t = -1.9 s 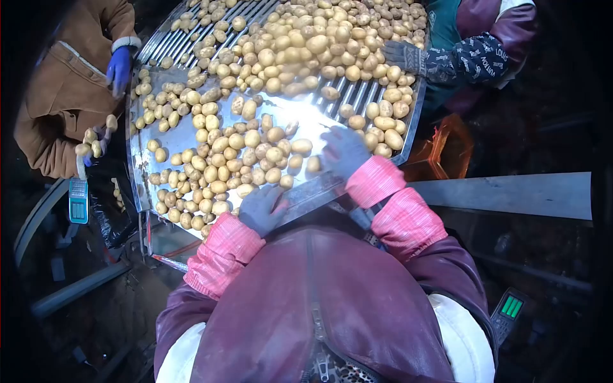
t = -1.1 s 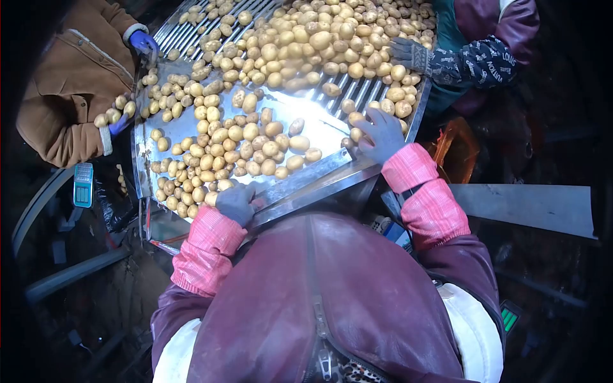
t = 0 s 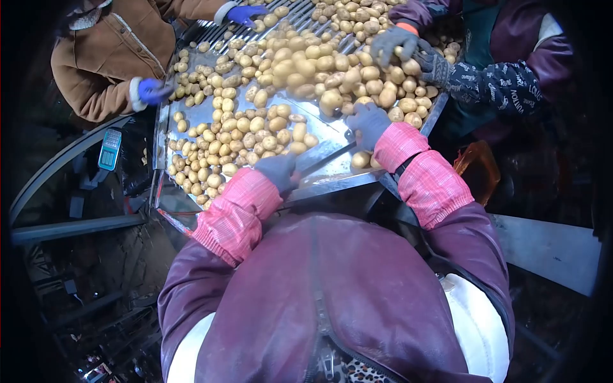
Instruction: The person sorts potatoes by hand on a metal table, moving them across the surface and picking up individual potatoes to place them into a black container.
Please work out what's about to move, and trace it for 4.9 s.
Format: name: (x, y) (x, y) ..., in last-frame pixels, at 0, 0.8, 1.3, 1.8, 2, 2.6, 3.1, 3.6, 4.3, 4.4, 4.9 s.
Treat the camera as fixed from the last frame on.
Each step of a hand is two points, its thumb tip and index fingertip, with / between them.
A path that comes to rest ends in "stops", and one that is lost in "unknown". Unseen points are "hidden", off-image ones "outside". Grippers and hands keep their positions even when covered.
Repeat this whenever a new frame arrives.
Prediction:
flat metal divider bar: (328, 157) (341, 133) (336, 142) stops
left hand: (298, 173)/(289, 168) (332, 158)/(325, 146) (246, 205)/(233, 181) (219, 166)/(214, 149) (207, 161)/(201, 145) (241, 159)/(245, 139) (242, 184)/(241, 168) (234, 191)/(232, 182) (221, 180)/(219, 168) (221, 177)/(220, 166) (190, 163)/(202, 156)
right hand: (355, 136)/(349, 125) (341, 130)/(343, 123) (278, 148)/(260, 125) (286, 146)/(271, 124) (300, 127)/(297, 121) (336, 121)/(319, 123) (276, 155)/(273, 137) (270, 161)/(258, 147) (241, 133)/(235, 128) (226, 125)/(217, 117) (204, 140)/(201, 131)

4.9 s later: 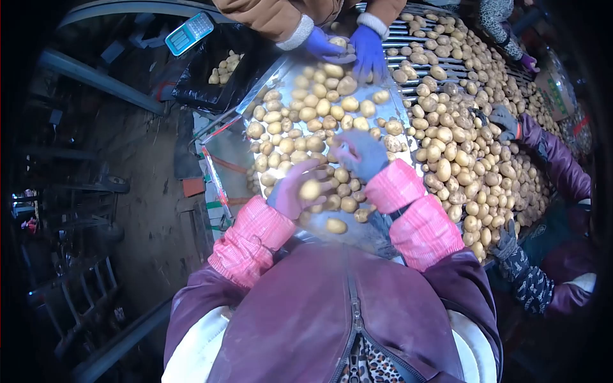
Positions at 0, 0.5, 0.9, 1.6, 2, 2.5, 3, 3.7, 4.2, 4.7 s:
first handful of yellow potatoes: (310, 191) (305, 201) (294, 206) (313, 212) (308, 202) (324, 192) (329, 205) (336, 209) (332, 196) (349, 210)
left hand: (310, 173)/(320, 167) (312, 195)/(319, 175) (285, 179)/(307, 186) (307, 181)/(332, 197) (298, 170)/(331, 185) (312, 161)/(347, 174) (342, 187)/(356, 181) (335, 176)/(357, 184) (327, 168)/(352, 178) (353, 185)/(367, 193)
right hand: (336, 155)/(337, 140) (340, 165)/(338, 149) (355, 219)/(351, 185) (377, 155)/(380, 135) (387, 137)/(380, 119) (421, 158)/(428, 141) (390, 184)/(393, 162) (359, 202)/(357, 175) (432, 145)/(433, 126) (418, 200)/(408, 187)

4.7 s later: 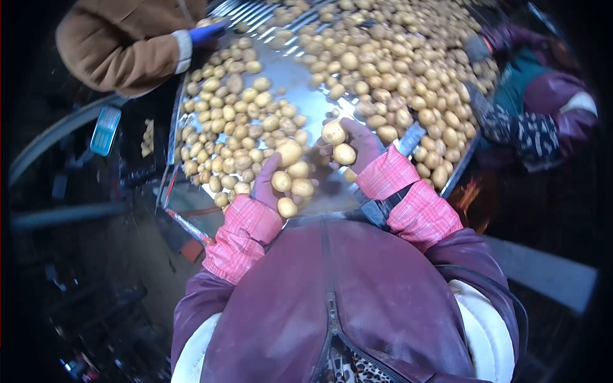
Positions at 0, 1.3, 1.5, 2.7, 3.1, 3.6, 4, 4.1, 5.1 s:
first handful of yellow potatoes: (291, 178) (437, 325) hidden hidden hidden hidden hidden hidden hidden
pair of yellow potatoes: (338, 143) (428, 326) hidden hidden hidden hidden hidden hidden hidden
second handful of yellow potatoes: hidden hidden hidden (323, 164) (306, 187) (306, 192) (298, 197) (298, 198) (302, 193)
left hand: (277, 155)/(299, 154) (453, 322)/(444, 321) (453, 306)/(448, 304) (306, 157)/(316, 154) (312, 162)/(323, 159) (308, 171)/(319, 165) (297, 177)/(307, 170) (298, 177)/(308, 169) (298, 173)/(310, 168)
right hand: (343, 127)/(329, 123) (437, 331)/(435, 323) (424, 323)/(426, 320) (345, 156)/(349, 133) (372, 140)/(376, 114) (383, 116)/(382, 104) (347, 117)/(351, 108) (326, 125)/(329, 112) (398, 208)/(395, 205)

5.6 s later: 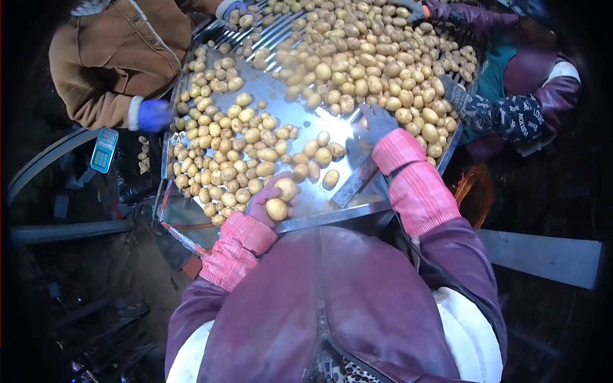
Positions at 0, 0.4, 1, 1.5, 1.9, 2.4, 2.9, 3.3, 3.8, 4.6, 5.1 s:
second handful of yellow potatoes: (281, 199) (280, 190) (270, 166) (275, 167) (344, 163) hidden hidden hidden hidden hidden hidden
left hand: (278, 190)/(289, 175) (278, 178)/(290, 167) (257, 143)/(283, 145) (264, 142)/(289, 147) (351, 142)/(359, 144) (391, 177)/(399, 165) (317, 202)/(322, 197) (266, 213)/(257, 195) (218, 184)/(201, 171) (237, 173)/(234, 166) (226, 132)/(221, 125)
right hand: (357, 132)/(362, 111) (318, 143)/(310, 127) (322, 92)/(323, 88) (314, 102)/(309, 87) (420, 137)/(426, 120) (399, 172)/(404, 152) (372, 155)/(370, 130) (336, 140)/(334, 124) (277, 166)/(261, 157) (312, 123)/(305, 101) (281, 147)/(270, 130)

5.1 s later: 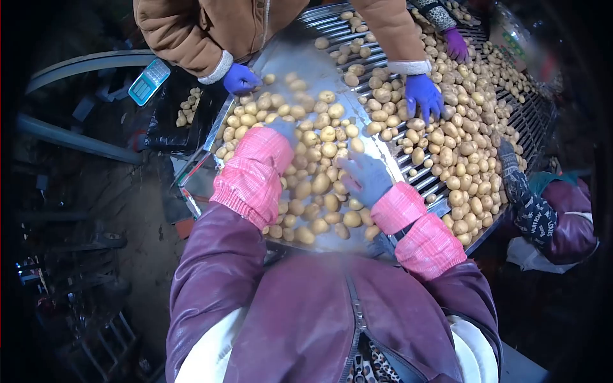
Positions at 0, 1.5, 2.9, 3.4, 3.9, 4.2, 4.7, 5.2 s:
third handful of yellow potatoes: hidden (304, 185) (314, 226) (305, 226) (296, 226) (323, 226) (342, 214) (342, 216)
left hand: (294, 137)/(291, 125) (308, 174)/(316, 172) (320, 213)/(328, 222) (318, 224)/(325, 211) (304, 215)/(310, 203) (330, 214)/(339, 206) (352, 202)/(360, 196) (353, 202)/(361, 198)
right hand: (345, 183)/(343, 161) (321, 159)/(319, 147) (389, 228)/(400, 194) (353, 220)/(359, 187) (358, 182)/(363, 158) (360, 177)/(361, 156) (385, 122)/(393, 114) (436, 145)/(447, 135)

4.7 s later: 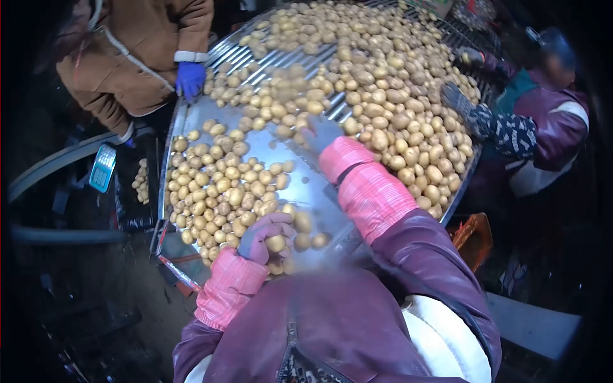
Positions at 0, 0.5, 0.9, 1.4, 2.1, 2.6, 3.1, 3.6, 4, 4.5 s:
third handful of yellow potatoes: (276, 243) (276, 245) (280, 247) (271, 241) (254, 220) (255, 212) (272, 224) (263, 198) (271, 206) (271, 209)
left hand: (280, 230)/(289, 220) (281, 230)/(291, 222) (286, 234)/(296, 225) (269, 224)/(280, 213) (238, 197)/(271, 189) (231, 195)/(258, 184) (258, 199)/(280, 189) (248, 183)/(284, 172) (277, 181)/(290, 181) (272, 190)/(285, 185)
right hand: (301, 134)/(308, 122) (363, 133)/(373, 118) (347, 158)/(347, 137) (269, 209)/(255, 184) (309, 168)/(300, 145) (312, 125)/(303, 116) (276, 207)/(262, 191) (307, 112)/(296, 100) (294, 105)/(288, 95) (292, 114)/(288, 99)

